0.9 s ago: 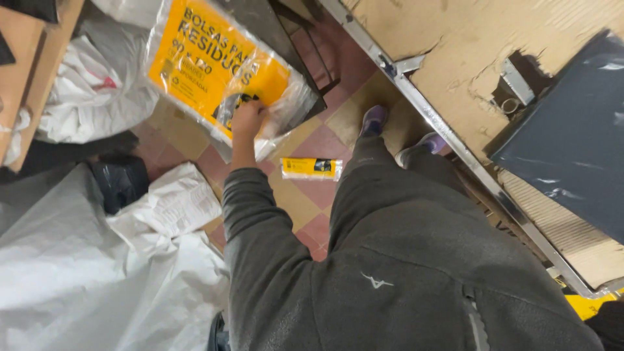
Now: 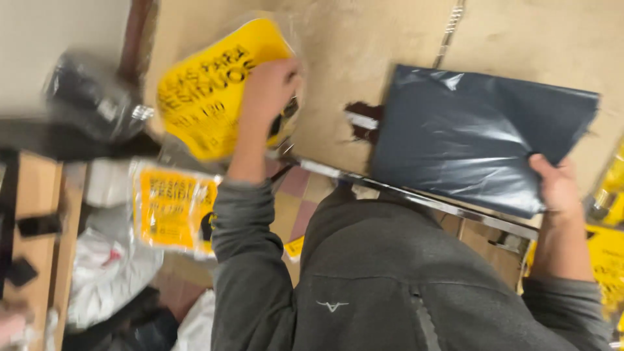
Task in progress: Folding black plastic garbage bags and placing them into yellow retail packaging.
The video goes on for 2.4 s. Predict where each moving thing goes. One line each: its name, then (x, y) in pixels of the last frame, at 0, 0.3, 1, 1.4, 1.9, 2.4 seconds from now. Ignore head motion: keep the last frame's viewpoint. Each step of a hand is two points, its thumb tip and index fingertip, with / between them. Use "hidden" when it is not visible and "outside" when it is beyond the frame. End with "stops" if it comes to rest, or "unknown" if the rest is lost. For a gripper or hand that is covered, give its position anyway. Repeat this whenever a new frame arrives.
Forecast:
yellow printed packaging sleeve: (224, 90) (263, 10) (260, 21) (270, 2) (370, 56) (554, 45)
folded black garbage bags: (478, 138) (445, 149) (368, 113) (341, 130) (375, 122) hidden
left hand: (293, 80)/(294, 76) (332, 63)/(331, 61) (274, 113)/(267, 104) (262, 107)/(254, 90) (316, 155)/(324, 135) (487, 136)/(496, 128)
right hand: (533, 156)/(536, 139) (500, 166)/(500, 153) (406, 152)/(403, 152) (361, 50)/(364, 46) (427, 129)/(429, 121) (553, 125)/(512, 134)

